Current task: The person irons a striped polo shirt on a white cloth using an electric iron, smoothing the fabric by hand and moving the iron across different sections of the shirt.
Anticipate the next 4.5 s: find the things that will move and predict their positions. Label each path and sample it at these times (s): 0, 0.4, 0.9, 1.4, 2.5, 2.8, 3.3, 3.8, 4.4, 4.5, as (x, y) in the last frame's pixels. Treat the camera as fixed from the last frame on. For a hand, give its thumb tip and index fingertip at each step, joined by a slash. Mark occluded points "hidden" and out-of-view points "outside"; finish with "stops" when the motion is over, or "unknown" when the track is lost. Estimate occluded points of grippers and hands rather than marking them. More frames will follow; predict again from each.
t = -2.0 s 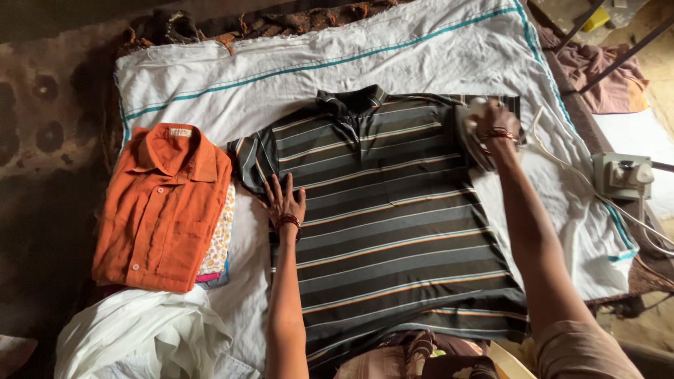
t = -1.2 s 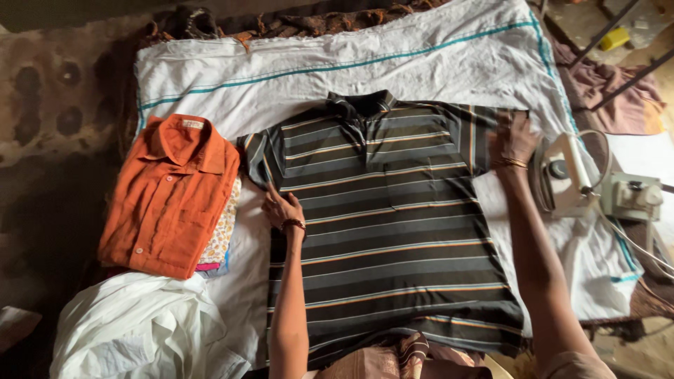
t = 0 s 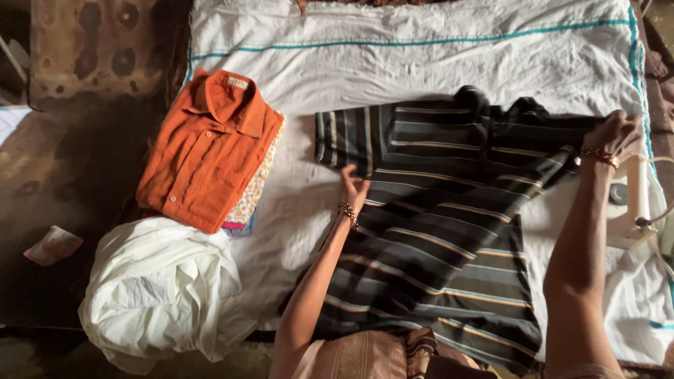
dark striped polo shirt: (448, 216) (426, 206) stops
white electric iron: (627, 202) (627, 202) (639, 216) (475, 203) (368, 134) (362, 132) (355, 132) (353, 129) (347, 152) (348, 152)
left hand: (364, 179)/(349, 164) (335, 161)/(317, 153) (328, 161)/(318, 152) (327, 162)/(324, 151) (330, 159)/(323, 145) (328, 157)/(319, 149) (328, 156)/(320, 150) (326, 157)/(323, 156) (316, 154)/(306, 147) (316, 156)/(308, 148)
right hand: (609, 122)/(609, 120) (624, 178)/(661, 163) (643, 199)/(669, 187) (472, 192)/(479, 171) (350, 124)/(362, 113) (345, 127)/(359, 115) (336, 128)/(348, 115) (334, 122)/(346, 107) (332, 147)/(341, 132) (332, 150)/(340, 134)

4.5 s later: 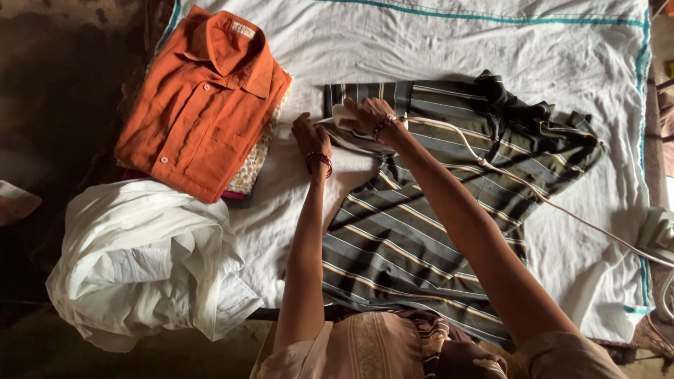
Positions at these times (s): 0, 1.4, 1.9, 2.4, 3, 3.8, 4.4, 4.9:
white electric iron: (358, 128) (394, 97) (395, 88) (407, 127) (447, 103) (411, 148) (408, 115) (366, 112)
left hand: (318, 126)/(310, 117) (322, 128)/(321, 126) (323, 127)/(320, 125) (322, 129)/(319, 124) (321, 126)/(318, 122) (322, 123)/(318, 119) (317, 120)/(313, 118) (310, 120)/(306, 118)
right hand: (339, 123)/(349, 106) (373, 88)/(390, 73) (377, 80)/(391, 67) (385, 129)/(395, 109) (430, 94)/(447, 80) (393, 151)/(404, 129) (387, 101)/(407, 91) (346, 102)/(360, 89)

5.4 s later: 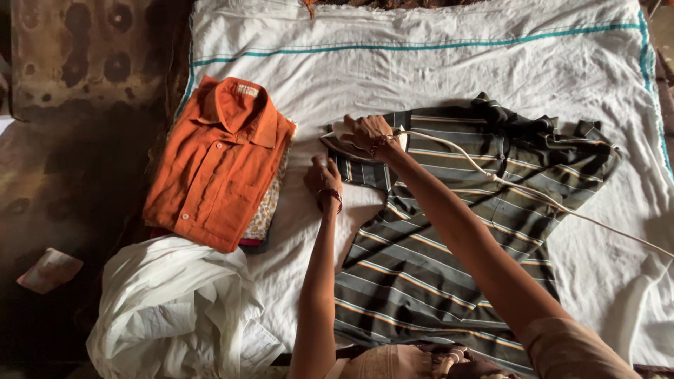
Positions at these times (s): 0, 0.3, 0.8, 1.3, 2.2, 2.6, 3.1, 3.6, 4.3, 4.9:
dark striped polo shirt: (463, 219) (463, 219) (463, 219) (463, 219) (463, 219) (463, 219) (463, 219) (436, 233) (441, 232) (454, 232)
white electric iron: (361, 140) (368, 135) (399, 129) (444, 164) (612, 253) (623, 263) (600, 248) stops
left hand: (329, 161)/(320, 159) (330, 163)/(325, 160) (326, 161)/(323, 157) (326, 162)/(324, 157) (330, 179)/(331, 165) (303, 191)/(307, 177) (325, 182)/(316, 174) (325, 178)/(316, 168) (325, 177)/(317, 169) (341, 193)/(332, 180)
right hand: (340, 139)/(348, 122) (345, 126)/(356, 112) (379, 116)/(391, 103) (420, 153)/(435, 140) (586, 221)/(612, 217) (599, 234)/(634, 230) (554, 195)/(573, 199) (480, 124)/(484, 114) (503, 127)/(496, 129) (531, 280)/(550, 254)

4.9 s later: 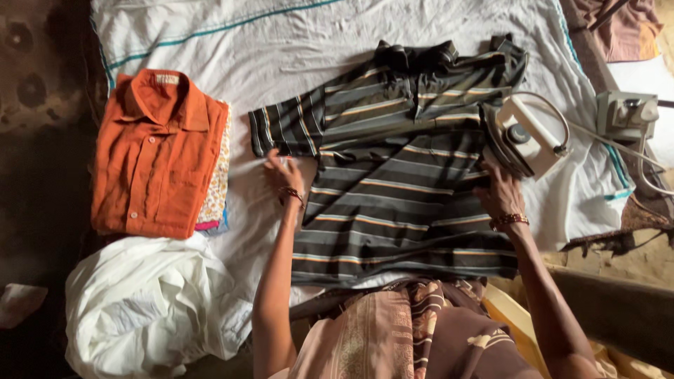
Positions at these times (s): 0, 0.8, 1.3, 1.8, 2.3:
dark striped polo shirt: (400, 168) (394, 163) (386, 136) (423, 111) (372, 91)
left hand: (289, 161)/(277, 151) (382, 227)/(368, 191) (392, 157)/(403, 162) (423, 58)/(437, 39) (294, 17)/outside
right hand: (477, 191)/(486, 162) (453, 183)/(448, 163) (447, 167)/(451, 140) (425, 195)/(451, 142) (448, 137)/(449, 125)

